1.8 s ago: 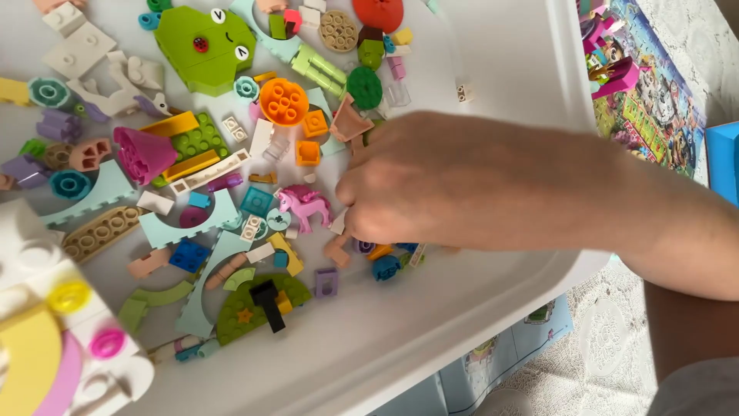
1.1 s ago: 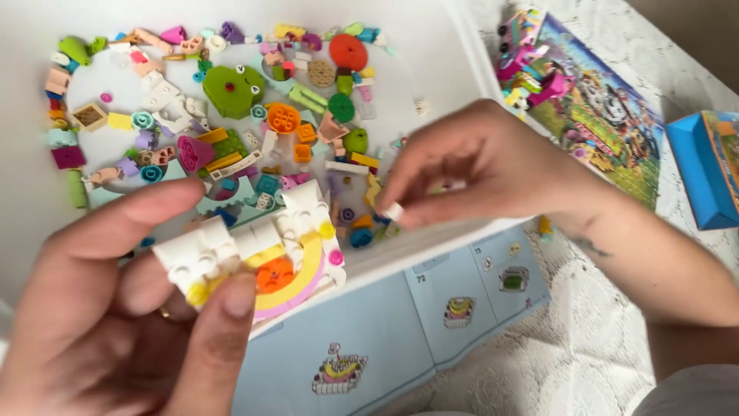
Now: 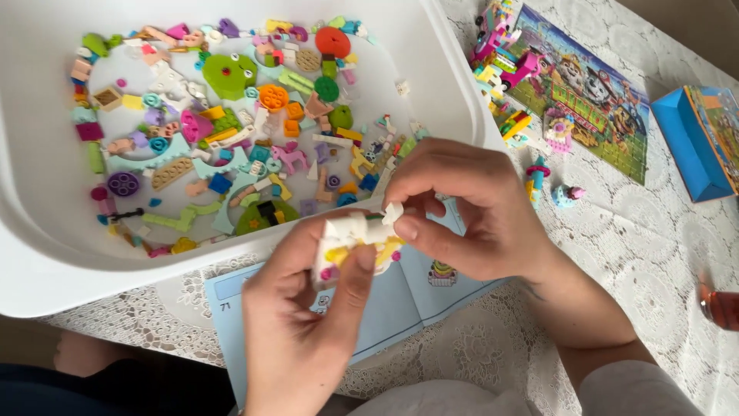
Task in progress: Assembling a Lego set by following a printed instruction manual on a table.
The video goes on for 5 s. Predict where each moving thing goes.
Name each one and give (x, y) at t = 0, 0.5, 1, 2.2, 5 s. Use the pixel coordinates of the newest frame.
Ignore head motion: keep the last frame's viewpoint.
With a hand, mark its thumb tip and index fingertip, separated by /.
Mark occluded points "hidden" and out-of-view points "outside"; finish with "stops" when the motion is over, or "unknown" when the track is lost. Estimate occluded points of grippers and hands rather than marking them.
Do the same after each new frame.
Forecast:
white Lego rainbow assembly: (356, 245) (349, 238) (363, 254) (380, 288) hidden
small white Lego piece: (393, 213) (386, 208) (398, 228) hidden hidden
left hand: (372, 254)/(368, 220) (379, 249)/(364, 210) (382, 256)/(339, 222) (377, 297)/(379, 272) unknown
right hand: (403, 222)/(394, 204) (398, 217)/(386, 194) (410, 235)/(402, 212) (467, 310)/(464, 277) (309, 183)/(300, 181)

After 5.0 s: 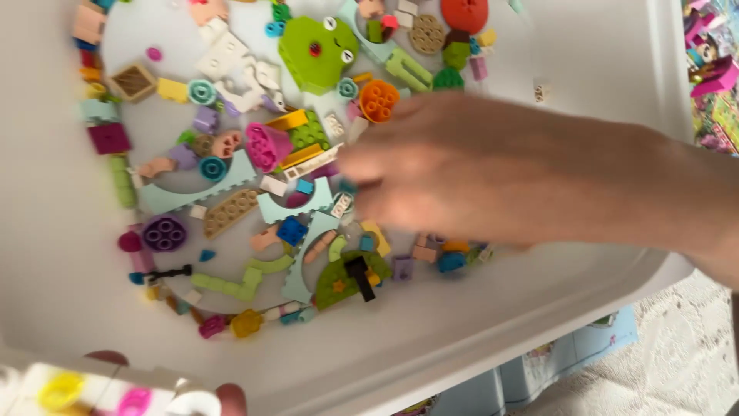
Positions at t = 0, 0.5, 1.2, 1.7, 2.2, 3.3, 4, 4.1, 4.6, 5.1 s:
lime green curved Lego tile: (271, 265) (271, 265) (680, 302) (541, 395) (487, 407) outside (497, 414) outside (495, 405) (464, 399)
right hand: (408, 222)/(395, 216) (322, 271)/(293, 263) (681, 407)/(679, 373) outside outside outside outside outside outside outside

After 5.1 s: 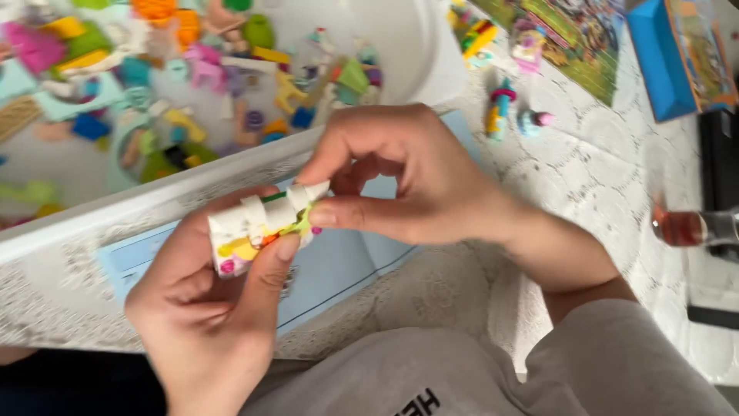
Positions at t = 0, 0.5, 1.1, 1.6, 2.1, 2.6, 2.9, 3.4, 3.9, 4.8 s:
white Lego rainbow assembly: (266, 225) (337, 221) (331, 215) (324, 222) (320, 221) (328, 236) (329, 235) (323, 231) (350, 257) (353, 209)
lime green curved Lego tile: (299, 224) (358, 220) (351, 214) (343, 221) (343, 225) (358, 233) (358, 232) (353, 227) (347, 247) (355, 223)
left hand: (289, 239)/(264, 195) (336, 240)/(329, 187) (329, 236)/(334, 195) (319, 236)/(334, 198) (323, 237)/(328, 197) (347, 250)/(332, 211) (348, 248)/(331, 214) (342, 242)/(329, 209) (335, 231)/(342, 204) (347, 238)/(345, 212)
right hand: (326, 203)/(317, 176) (372, 209)/(356, 199) (373, 221)/(366, 198) (379, 209)/(356, 193) (357, 220)/(355, 200) (372, 233)/(377, 195) (380, 216)/(367, 199) (371, 212)/(364, 201) (362, 238)/(362, 214) (357, 227)/(363, 213)

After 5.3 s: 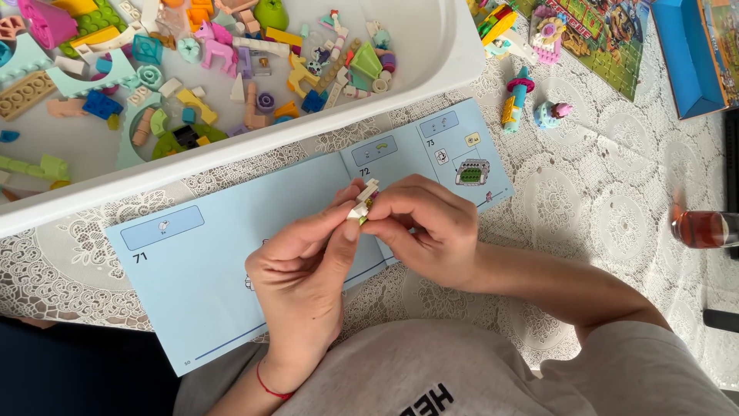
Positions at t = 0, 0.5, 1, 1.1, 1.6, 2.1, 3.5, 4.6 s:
white Lego rainbow assembly: (364, 203) (348, 214) (361, 216) (366, 207) (422, 243) (413, 265) (370, 220) (372, 226)
lime green curved Lego tile: (364, 218) (357, 228) (503, 113) (503, 123) hidden hidden (452, 212) (402, 221)
left hand: (355, 227)/(355, 206) (326, 213)/(328, 189) (327, 213)/(308, 183) (337, 215)/(316, 183) (417, 277)/(414, 209) (424, 284)/(412, 228) (391, 245)/(389, 211) (387, 252)/(383, 214)
right hand: (363, 222)/(373, 205) (365, 231)/(374, 216) (508, 115)/(516, 82) (512, 121)/(509, 100) (506, 167)/(492, 157) (444, 258)/(435, 240) (459, 214)/(452, 203) (420, 214)/(415, 205)

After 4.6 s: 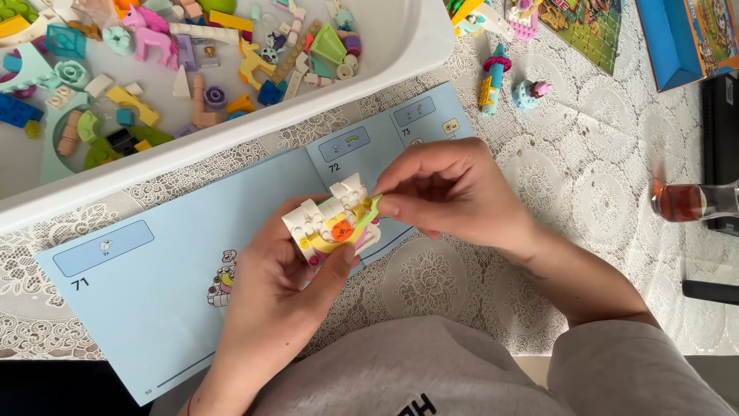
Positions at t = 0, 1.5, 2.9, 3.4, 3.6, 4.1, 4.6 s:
white Lego rainbow assembly: (334, 223) (331, 227) (260, 212) (273, 219) (276, 220) (284, 217) (302, 221)
lime green curved Lego tile: (367, 216) hidden hidden hidden hidden (322, 323) (343, 234)
left hand: (352, 250)/(346, 210) (344, 241)/(347, 213) (284, 225)/(267, 199) (295, 233)/(278, 196) (294, 236)/(281, 199) (299, 250)/(291, 198) (311, 253)/(313, 207)
right hand: (387, 207)/(380, 197) (384, 194)/(373, 167) (347, 313)/(342, 309) (347, 329)/(331, 327) (342, 329)/(330, 324) (349, 330)/(333, 320) (349, 242)/(352, 214)

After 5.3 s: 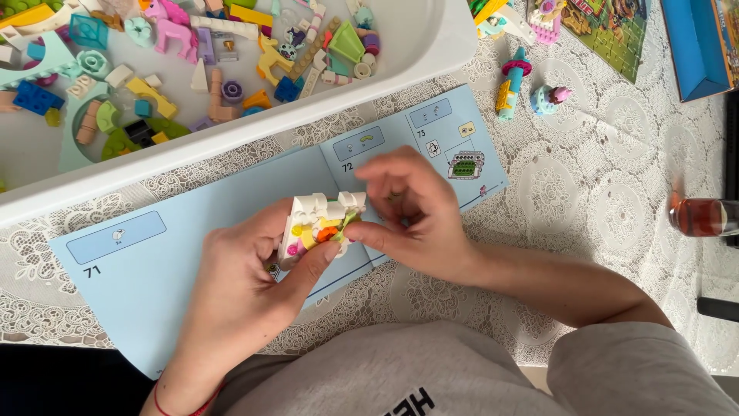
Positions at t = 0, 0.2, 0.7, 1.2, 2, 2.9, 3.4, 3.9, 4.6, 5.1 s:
white Lego rainbow assembly: (321, 225) (324, 224) (326, 225) (325, 222) (324, 223) (331, 227) (331, 221) (315, 224) (313, 235) (311, 214)
lime green curved Lego tile: (345, 224) (346, 227) (346, 234) (345, 232) (344, 234) (356, 220) (351, 221) (338, 225) (335, 242) (339, 219)
left hand: (335, 248)/(337, 218) (334, 245)/(335, 219) (335, 245)/(322, 226) (334, 239)/(330, 221) (326, 243)/(331, 217) (338, 240)/(325, 214) (340, 234)/(325, 208) (317, 236)/(328, 207) (313, 247)/(326, 220) (323, 239)/(322, 194)
right hand: (352, 233)/(361, 177) (350, 231)/(344, 192) (353, 234)/(355, 206) (362, 218)/(348, 196) (360, 244)/(340, 188) (351, 232)/(340, 187) (353, 228)/(340, 185) (363, 225)/(346, 174) (359, 244)/(347, 205) (371, 214)/(367, 156)

